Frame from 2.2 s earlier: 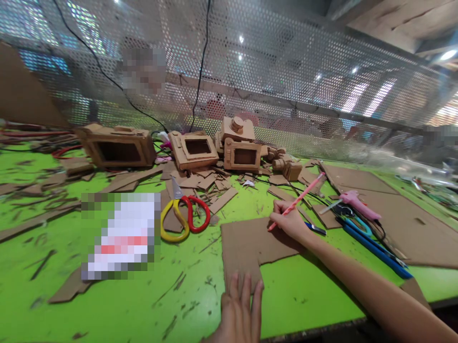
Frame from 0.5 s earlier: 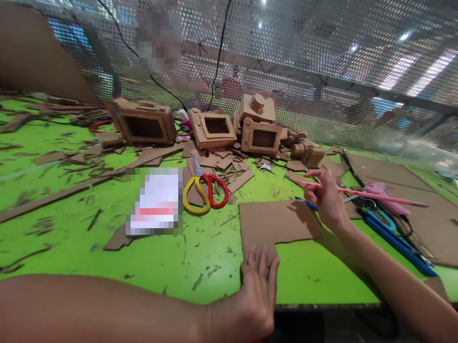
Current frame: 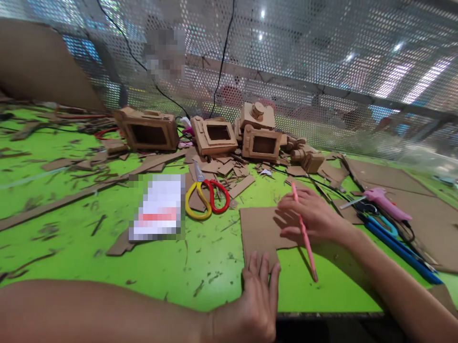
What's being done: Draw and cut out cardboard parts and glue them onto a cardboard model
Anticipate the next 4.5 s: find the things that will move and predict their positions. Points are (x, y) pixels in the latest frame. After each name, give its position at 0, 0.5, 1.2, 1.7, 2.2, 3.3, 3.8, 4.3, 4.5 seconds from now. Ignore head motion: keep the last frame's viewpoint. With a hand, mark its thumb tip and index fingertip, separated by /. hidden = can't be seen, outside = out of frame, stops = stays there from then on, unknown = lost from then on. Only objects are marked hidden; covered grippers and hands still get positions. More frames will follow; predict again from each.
pink pencil: (304, 232) (320, 235) (318, 239) stops
right hand: (281, 234)/(276, 213) (303, 244)/(288, 209) (307, 249)/(287, 211) (308, 249)/(287, 211) (309, 248)/(288, 211) (308, 251)/(295, 219) stops

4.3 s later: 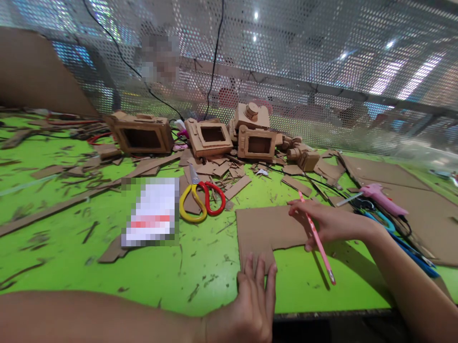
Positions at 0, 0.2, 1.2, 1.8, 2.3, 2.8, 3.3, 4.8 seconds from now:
pink pencil: (317, 237) (317, 237) (317, 238) (316, 237) (317, 237) (317, 237) (317, 219) (297, 210)
L-shaped cardboard piece: (263, 232) (263, 232) (263, 232) (263, 232) (263, 232) (263, 232) (270, 222) (257, 234)
left hand: (269, 300)/(275, 267) (267, 300)/(275, 267) (268, 300)/(275, 267) (268, 301)/(275, 266) (268, 302)/(275, 267) (268, 301)/(274, 266) (278, 307)/(288, 279) (287, 322)/(298, 303)
right hand: (305, 249)/(291, 219) (306, 249)/(291, 219) (304, 249)/(290, 218) (305, 248)/(290, 218) (305, 247)/(290, 218) (305, 247)/(291, 219) (304, 221)/(296, 205) (284, 206)/(283, 202)

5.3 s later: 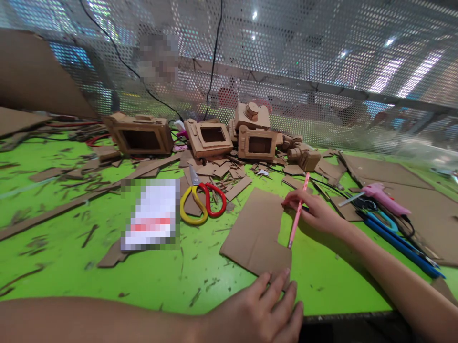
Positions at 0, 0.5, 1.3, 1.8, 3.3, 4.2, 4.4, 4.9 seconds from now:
pink pencil: (298, 211) (297, 211) (297, 208) (296, 212) (300, 204) stops

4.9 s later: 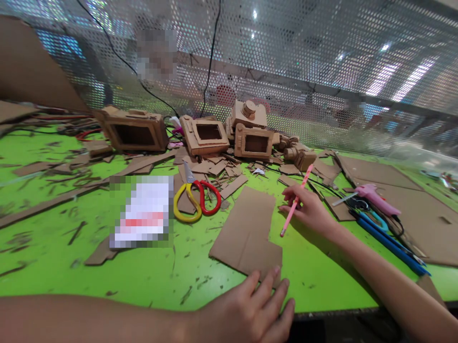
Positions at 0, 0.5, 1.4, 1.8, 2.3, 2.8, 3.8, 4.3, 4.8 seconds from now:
pink pencil: (296, 201) (296, 201) (296, 203) (299, 198) (297, 201) (300, 196) (287, 215) (298, 201) (299, 202)
L-shaped cardboard piece: (248, 235) (248, 235) (248, 235) (248, 235) (249, 236) (249, 236) (250, 234) (259, 232) (257, 235)
left hand: (279, 322)/(292, 303) (280, 325)/(293, 305) (280, 325)/(293, 305) (279, 326)/(292, 303) (280, 326)/(294, 311) (284, 326)/(296, 309) (281, 324)/(295, 309) (279, 322)/(301, 319) (282, 326)/(300, 316)
right hand: (281, 207)/(283, 199) (285, 205)/(283, 200) (287, 203)/(286, 203) (284, 203)/(285, 200) (286, 200)/(284, 199) (291, 200)/(283, 190) (273, 209)/(269, 195) (283, 195)/(286, 188) (282, 198)/(286, 194)

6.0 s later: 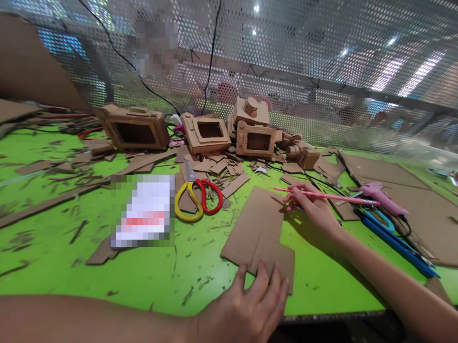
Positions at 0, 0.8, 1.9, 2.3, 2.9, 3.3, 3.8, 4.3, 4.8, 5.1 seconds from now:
pink pencil: (324, 196) (330, 192) (276, 167) (271, 169) (273, 169) (274, 170) stops
left hand: (271, 308)/(288, 281) (275, 308)/(289, 281) (282, 309)/(292, 281) (281, 305)/(292, 279) (279, 303)/(291, 278) (281, 308)/(291, 280) (281, 309)/(292, 279) (280, 310)/(291, 280) (280, 307)/(291, 280) (284, 316)/(291, 280)
right hand: (291, 188)/(288, 192) (301, 172)/(301, 173) (278, 166)/(275, 164) (274, 164)/(271, 163) (275, 166)/(273, 164) (276, 167)/(273, 165) (277, 166)/(273, 164) (275, 167)/(271, 165) (275, 170)/(271, 167) (276, 171)/(272, 168)

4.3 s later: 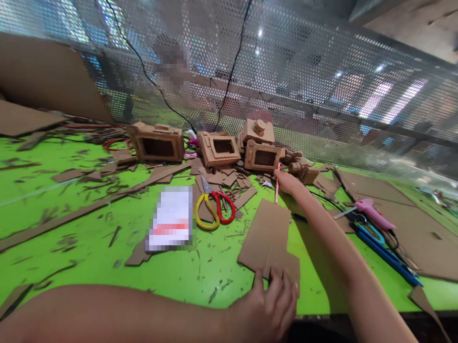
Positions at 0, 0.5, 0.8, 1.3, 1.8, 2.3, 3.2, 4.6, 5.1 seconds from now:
pink pencil: (278, 185) (278, 185) (278, 186) (297, 178) (304, 221) (303, 221) stops
left hand: (288, 311)/(296, 284) (288, 308)/(297, 285) (291, 317)/(296, 285) (288, 306)/(297, 285) (284, 308)/(294, 286) (287, 308)/(294, 286) (291, 320)/(300, 292) (286, 313)/(302, 299) (292, 319)/(298, 294)
right hand: (278, 181)/(274, 179) (278, 184)/(274, 181) (278, 185)/(275, 182) (294, 164)/(291, 168) (267, 229)/(277, 229) (266, 226)/(269, 236) (264, 234)/(267, 238) stops

